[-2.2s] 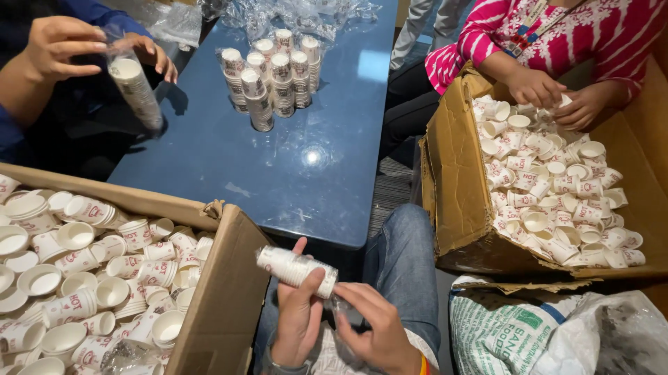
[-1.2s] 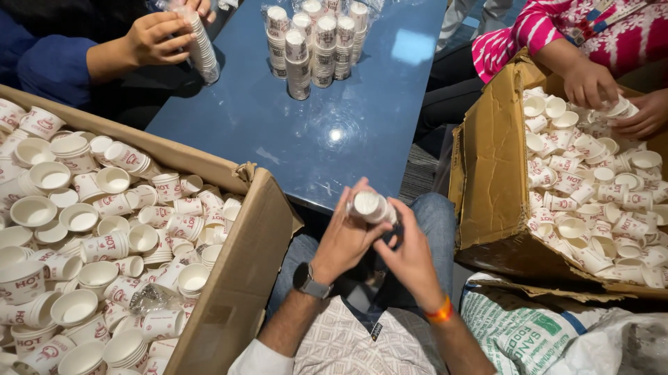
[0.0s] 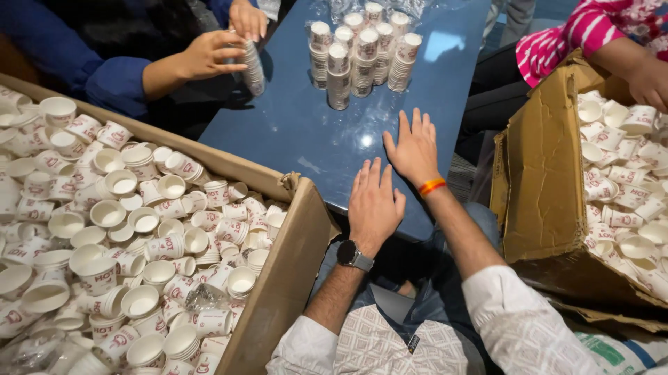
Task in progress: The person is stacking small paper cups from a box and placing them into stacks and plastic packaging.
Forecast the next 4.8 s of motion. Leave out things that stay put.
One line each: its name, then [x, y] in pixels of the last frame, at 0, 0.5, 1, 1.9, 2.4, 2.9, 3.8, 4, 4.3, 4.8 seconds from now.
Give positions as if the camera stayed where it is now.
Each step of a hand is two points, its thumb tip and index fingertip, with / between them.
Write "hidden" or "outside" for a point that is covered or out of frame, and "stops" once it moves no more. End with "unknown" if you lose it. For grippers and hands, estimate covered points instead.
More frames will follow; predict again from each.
unwrapped stack of small paper cups: hidden hidden hidden hidden [255, 191] [403, 164] [398, 165] [393, 171] stops
left hand: [397, 191]/[386, 164] [394, 189]/[385, 165] [394, 191]/[386, 167] [397, 192]/[392, 169] [394, 189]/[388, 164] [395, 192]/[390, 147] [395, 187]/[384, 162] [400, 188]/[382, 156] stops
right hand: [385, 134]/[404, 111] [589, 175]/[605, 169] [588, 210]/[599, 203] [240, 241]/[239, 234] [252, 209]/[242, 174] [392, 171]/[405, 142] [394, 166]/[406, 137] [400, 160]/[418, 133] [399, 159]/[414, 132] [393, 166]/[397, 145]

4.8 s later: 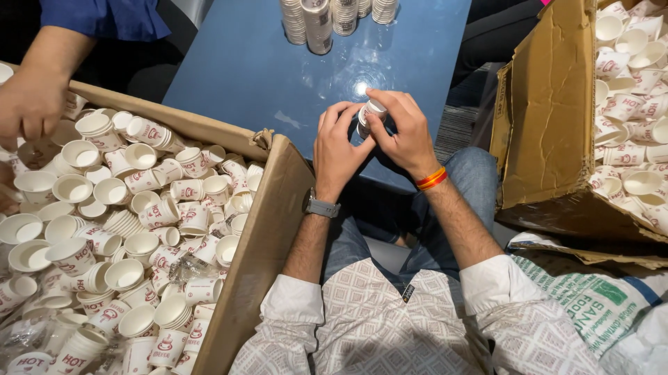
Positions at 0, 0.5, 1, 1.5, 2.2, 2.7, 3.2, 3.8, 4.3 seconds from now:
small white printed paper cup: hidden hidden hidden hidden [208, 179] [371, 132] [369, 127] [346, 120] [367, 113]
left hand: [377, 129]/[362, 105] [371, 134]/[351, 94] [389, 144]/[348, 95] [387, 143]/[351, 96] [358, 135]/[333, 97] [346, 138]/[358, 120] [349, 138]/[347, 121] [357, 131]/[334, 99] [385, 118]/[370, 100]
right hand: [368, 116]/[370, 90] [364, 122]/[378, 110] [216, 222]/[191, 202] [216, 198]/[208, 187] [221, 199]/[213, 159] [365, 145]/[369, 110] [357, 147]/[373, 96] [366, 126]/[379, 95] [356, 142]/[380, 89]

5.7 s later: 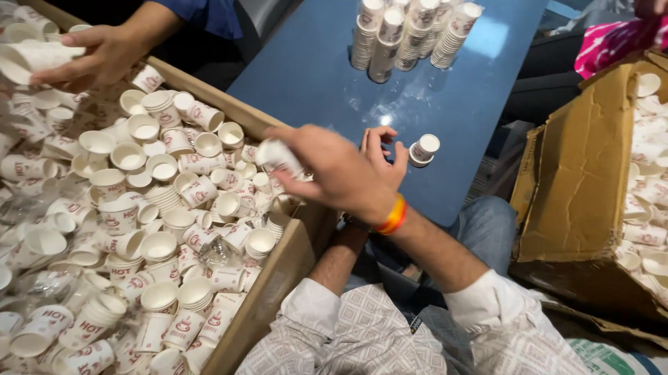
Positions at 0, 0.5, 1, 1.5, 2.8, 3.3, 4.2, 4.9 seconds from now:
unwrapped stack of small paper cups: [423, 151] [430, 147] [435, 156] [435, 156] [410, 147] [430, 148] stops
small white printed paper cup: [280, 158] [431, 142] [437, 151] [437, 151] hidden hidden hidden hidden
small white printed paper cup: hidden hidden hidden hidden hidden hidden [323, 136] [395, 142]
left hand: [404, 146]/[394, 133] [409, 151]/[413, 135] [407, 153]/[413, 138] [411, 154]/[417, 142] [407, 154]/[410, 139] [409, 156]/[414, 146] [403, 150]/[403, 132] [419, 146]/[412, 125]
right hand: [276, 175]/[269, 134] [419, 152]/[435, 136] [292, 172]/[285, 158] [280, 194]/[272, 182] [415, 148]/[418, 134] [266, 209]/[260, 193] [333, 151]/[338, 129] [458, 150]/[471, 121]

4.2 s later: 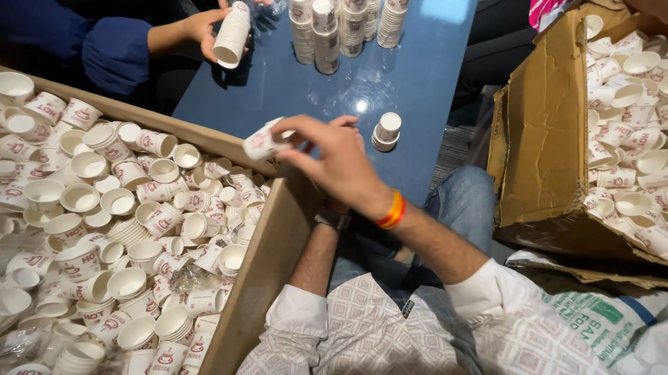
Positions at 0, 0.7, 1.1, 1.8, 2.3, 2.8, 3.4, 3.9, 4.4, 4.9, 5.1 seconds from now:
unwrapped stack of small paper cups: [386, 132] [386, 132] [386, 132] [386, 132] [383, 131] [384, 131] [394, 110] [384, 131] stops
small white printed paper cup: [266, 142] [348, 134] [350, 125] [368, 110] [382, 106] [392, 122] hidden hidden hidden hidden hidden
small white printed paper cup: hidden [399, 115] [401, 102] [397, 115] hidden hidden hidden hidden hidden hidden hidden
left hand: [357, 140]/[354, 123] [371, 134]/[362, 114] [368, 129]/[349, 110] [389, 119]/[369, 90] [400, 121]/[386, 93] [399, 140]/[389, 115] [407, 137]/[389, 106] [397, 142]/[381, 117] stops
right hand: [280, 155]/[280, 133] [405, 132]/[409, 102] [416, 114]/[414, 98] [404, 125]/[427, 94] [381, 144]/[401, 109] [385, 135]/[395, 107] [349, 142]/[363, 127] [259, 213]/[252, 208] [258, 228]/[245, 213] [248, 223]/[230, 208] [247, 210]/[236, 206]

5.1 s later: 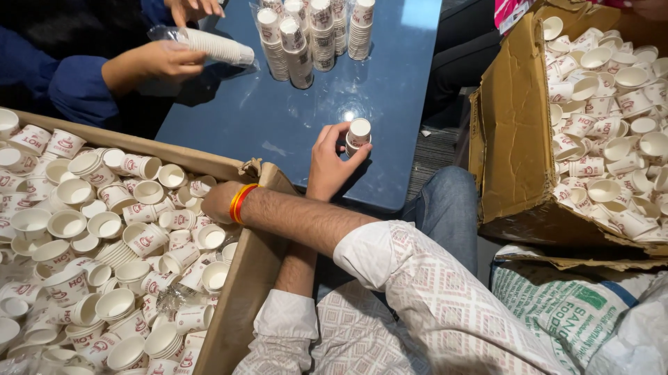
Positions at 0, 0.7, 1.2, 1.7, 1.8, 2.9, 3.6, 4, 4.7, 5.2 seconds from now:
small white printed paper cup: hidden [273, 127] [352, 105] [336, 117] [328, 114] [337, 119] hidden hidden hidden hidden
small white printed paper cup: hidden hidden hidden [366, 93] [364, 108] [359, 124] hidden hidden hidden hidden
left hand: [369, 147]/[354, 125] [359, 148]/[350, 131] [347, 142]/[335, 117] [341, 134]/[329, 118] [335, 130]/[321, 117] [343, 133]/[328, 118] [362, 150]/[352, 113] [367, 150]/[349, 122] stops
right hand: [234, 224]/[223, 221] [271, 129]/[256, 108] [351, 116]/[354, 85] [360, 103]/[374, 92] [357, 113]/[373, 106] [355, 125]/[370, 111] [314, 127]/[330, 104] [235, 234]/[225, 228] [243, 236]/[240, 226] [235, 236]/[229, 225]

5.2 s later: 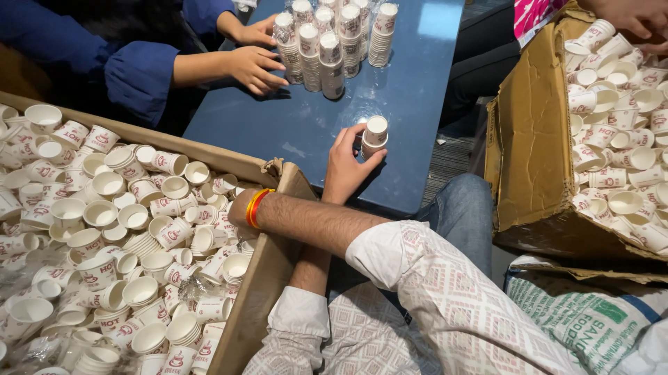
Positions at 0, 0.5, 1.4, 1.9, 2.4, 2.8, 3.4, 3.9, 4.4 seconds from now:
small white printed paper cup: hidden hidden hidden [193, 201] [238, 170] [388, 104] hidden hidden hidden
right hand: [251, 232]/[246, 220] [358, 121]/[372, 101] [219, 202]/[205, 193] [184, 213]/[188, 192] [235, 178]/[232, 151] [381, 100]/[386, 87] [226, 193]/[218, 178] [199, 191]/[183, 183] [215, 208]/[214, 204]

